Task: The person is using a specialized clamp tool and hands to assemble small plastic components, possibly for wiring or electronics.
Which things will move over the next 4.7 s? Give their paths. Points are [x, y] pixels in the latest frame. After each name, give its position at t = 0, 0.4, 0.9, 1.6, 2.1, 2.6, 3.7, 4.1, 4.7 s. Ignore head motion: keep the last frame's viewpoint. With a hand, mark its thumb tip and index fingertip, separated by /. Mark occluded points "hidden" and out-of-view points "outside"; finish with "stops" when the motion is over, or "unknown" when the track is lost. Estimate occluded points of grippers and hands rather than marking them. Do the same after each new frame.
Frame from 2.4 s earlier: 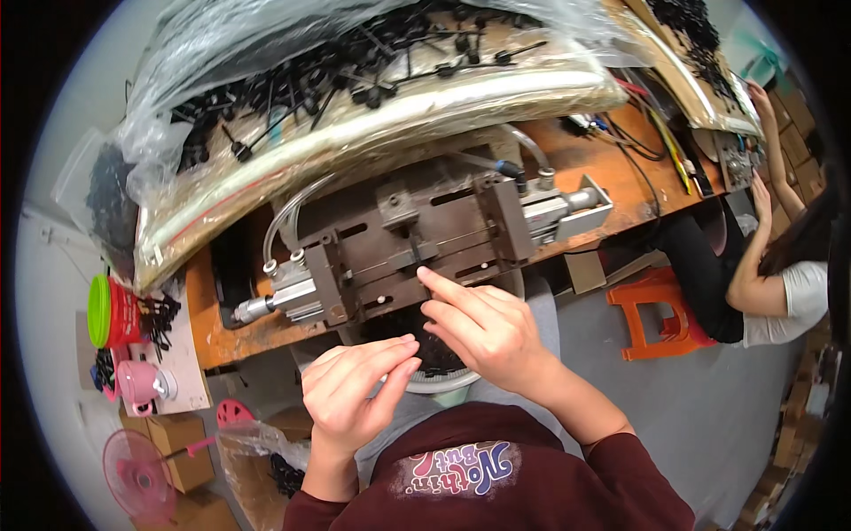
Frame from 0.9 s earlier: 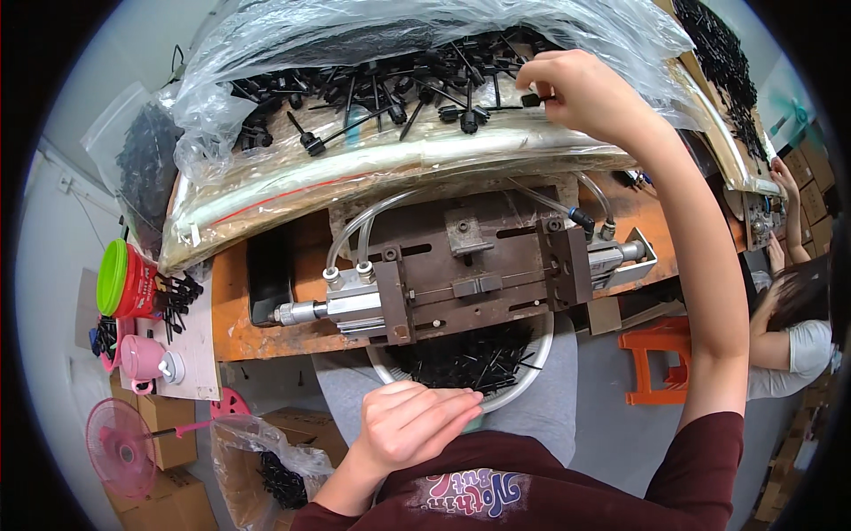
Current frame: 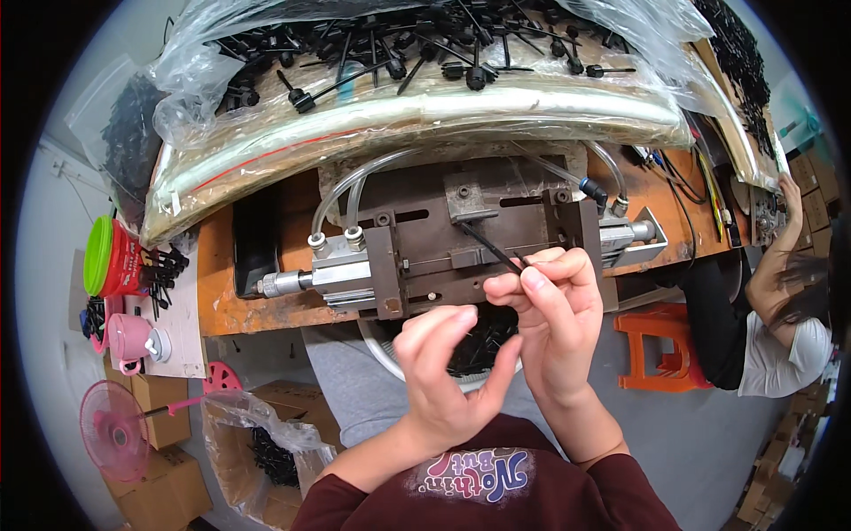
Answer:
black plastic stem part: [497, 252] [466, 288] [493, 338] [499, 357] [498, 355] [478, 247] hidden hidden hidden
small thin black plastic piece: hidden [490, 292] hidden hidden hidden [557, 326] [506, 353] [482, 347] [478, 349]
left hand: [508, 342]/[476, 312] [498, 330]/[501, 298] [478, 400]/[489, 367] [464, 418]/[476, 395] [470, 413]/[481, 388] [482, 329]/[486, 302] [484, 359]/[481, 349] [448, 353]/[451, 342] [446, 359]/[443, 352]
right hand: [530, 281]/[541, 270] [496, 312]/[515, 303] [535, 281]/[515, 277] [522, 313]/[498, 321] [518, 314]/[505, 324] [541, 335]/[556, 321] [498, 365]/[513, 350] [479, 363]/[484, 332] [488, 360]/[486, 319]

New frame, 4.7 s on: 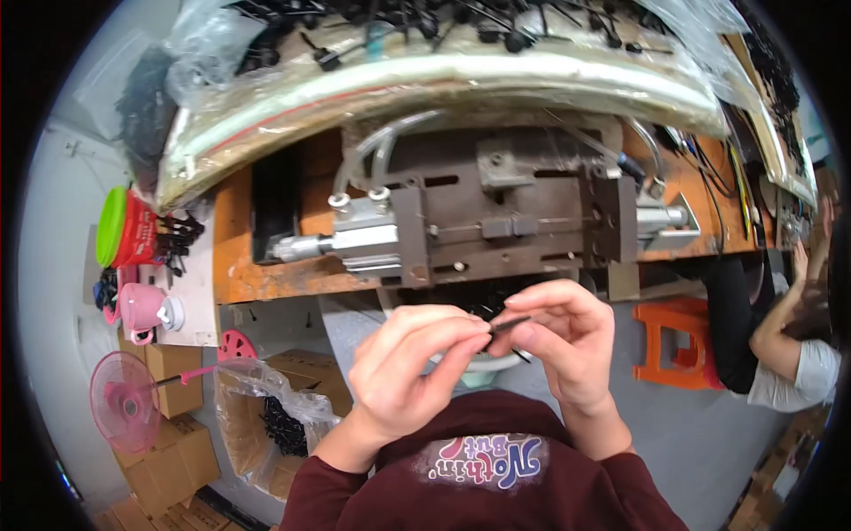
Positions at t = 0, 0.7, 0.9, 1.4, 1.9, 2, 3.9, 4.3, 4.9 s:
right hand: [517, 337]/[518, 294] [527, 332]/[520, 325] [540, 326]/[533, 320] [523, 335]/[517, 331] [531, 324]/[524, 322] [531, 323]/[524, 321] unknown

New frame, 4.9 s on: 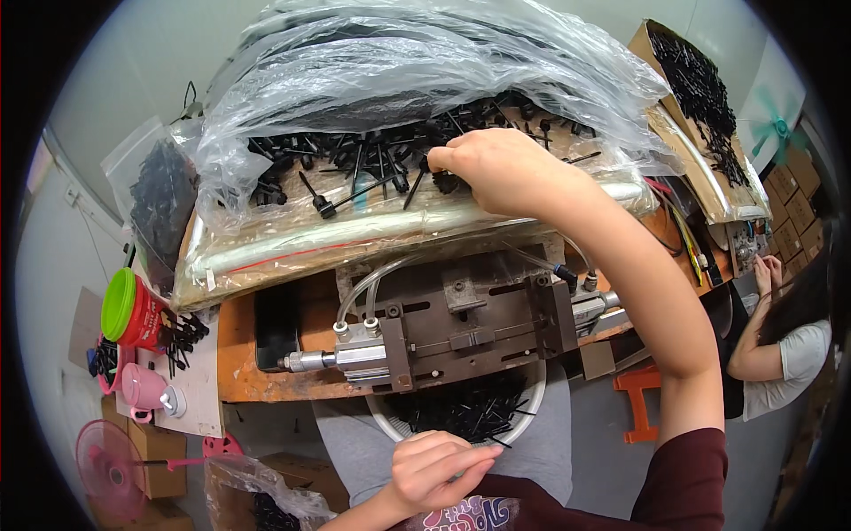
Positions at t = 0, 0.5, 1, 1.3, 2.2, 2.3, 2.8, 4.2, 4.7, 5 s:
black plastic stem part: hidden [460, 180] [476, 200] [482, 277] [472, 330] [471, 330] [470, 329] hidden hidden hidden
black plastic stem part: hidden hidden [494, 185] [529, 308] [567, 360] [560, 362] [530, 369] [469, 333] stops
black plastic stem part: hidden hidden hidden hidden [586, 412] [583, 409] [561, 396] [553, 404] [558, 394] [529, 392]
left hand: [487, 455]/[493, 448] [489, 458]/[497, 450] [496, 458]/[503, 448] [460, 401]/[443, 352] [481, 391]/[480, 371] [480, 391]/[479, 371] [479, 394]/[478, 373] [469, 395]/[478, 373] stops
right hand: [475, 175]/[453, 169] [491, 195]/[467, 173] [502, 206]/[487, 189] [514, 283]/[499, 259] [530, 420]/[549, 383] [531, 423]/[551, 385] [520, 427]/[540, 397] [553, 474]/[538, 388] [527, 455]/[552, 391] [516, 437]/[526, 414]

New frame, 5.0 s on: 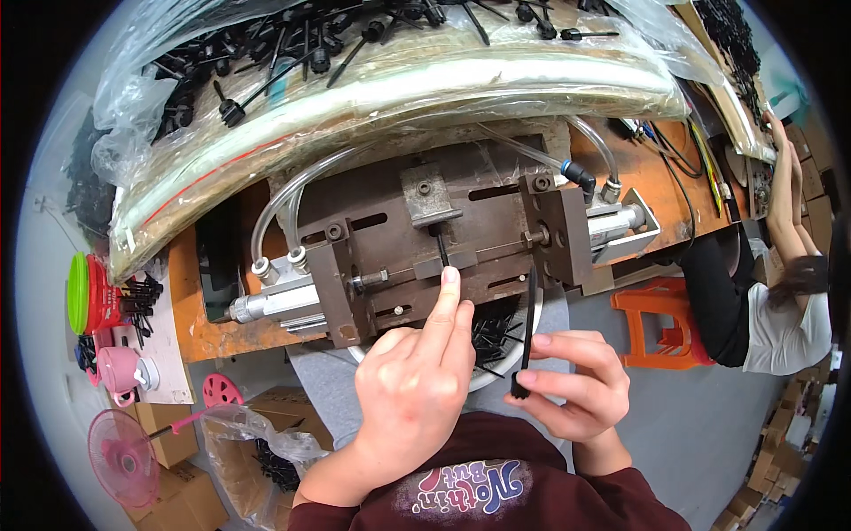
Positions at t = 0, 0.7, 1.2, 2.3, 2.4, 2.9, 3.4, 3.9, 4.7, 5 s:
black plastic stem part: [527, 339] [454, 256] [449, 253] [447, 246] [445, 247] hidden hidden hidden hidden hidden
large clear plastic bag: [146, 73] [146, 73] [146, 73] [146, 73] [146, 73] [146, 73] outside hidden hidden hidden
bunch of black plastic stem parts: hidden hidden hidden hidden hidden hidden hidden outside [386, 26] [408, 28]
left hand: [449, 341]/[460, 309] [448, 412]/[455, 395] [451, 402]/[457, 387] [474, 378]/[474, 342] [481, 388]/[482, 346] [429, 389]/[422, 350] [393, 383]/[370, 353] [382, 377]/[355, 348] stops
right hand: [507, 396]/[521, 374] [478, 351]/[472, 323] [470, 336]/[462, 314] [476, 334]/[463, 312] [476, 339]/[462, 317] [474, 404]/[454, 342] outside outside [363, 41]/outside [421, 45]/[360, 3]

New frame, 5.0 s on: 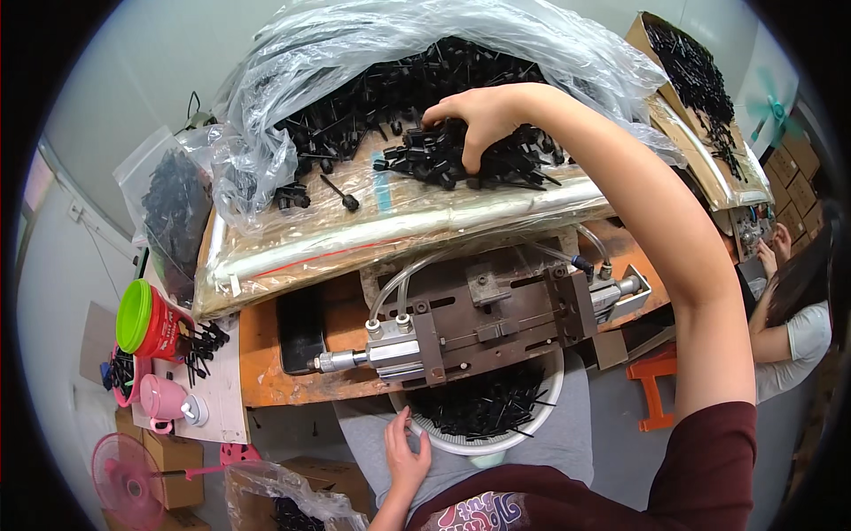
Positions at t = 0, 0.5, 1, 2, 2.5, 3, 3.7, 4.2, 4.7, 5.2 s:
black plastic stem part: hidden hidden [527, 137] [497, 324] [499, 317] [496, 319] hidden hidden hidden hidden
black plastic stem part: hidden hidden hidden [452, 161] [497, 162] [554, 319] [497, 320] [496, 319] hidden hidden
left hand: [422, 434]/[406, 410] [424, 433]/[408, 408] [426, 437]/[410, 412] [515, 396]/[509, 375] [513, 379]/[511, 363] [509, 381]/[508, 364] [511, 473]/[509, 459] [503, 443]/[500, 426] [468, 446]/[467, 428] [473, 454]/[479, 435]
right hand: [476, 172]/[427, 128] [488, 174]/[493, 143] [533, 143]/[535, 131] [463, 161]/[465, 155] [502, 139]/[495, 129] [558, 371]/[561, 341] [522, 378]/[515, 366] [519, 383]/[513, 367] [515, 272]/[521, 250] [472, 151]/[452, 118]

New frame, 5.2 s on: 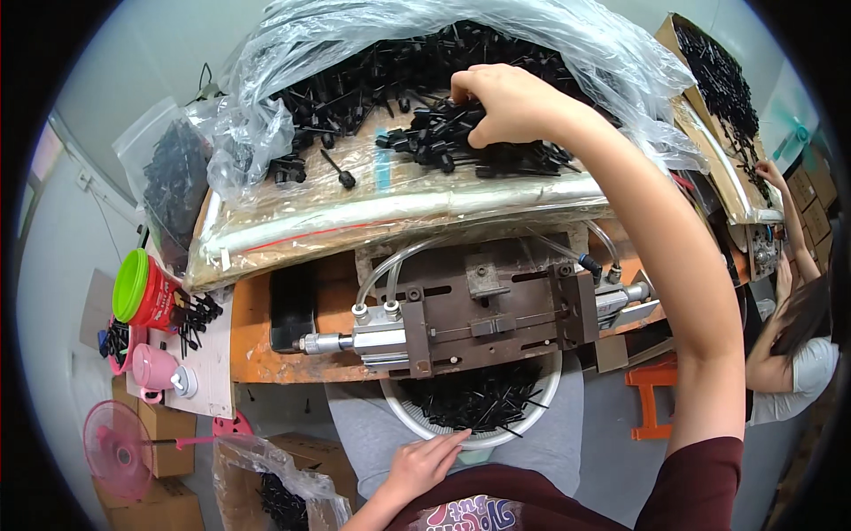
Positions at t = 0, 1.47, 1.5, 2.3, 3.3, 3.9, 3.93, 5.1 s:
black plastic stem part: hidden [508, 360] [505, 357] [489, 314] hidden hidden hidden hidden
black plastic stem part: hidden [605, 319] [609, 326] [554, 382] [491, 316] [494, 320] [496, 337] hidden
left hand: [458, 450]/[466, 432] [513, 425]/[510, 398] [514, 419]/[510, 393] [498, 382]/[498, 362] [503, 457]/[503, 452] outside/[477, 530] outside [384, 391]/[363, 366]
right hand: [480, 136]/[462, 99] [573, 347]/[562, 321] [574, 353]/[567, 323] [546, 404]/[554, 378] [506, 378]/[502, 366] [504, 392]/[501, 379] [501, 404]/[497, 392] [481, 423]/[474, 370]

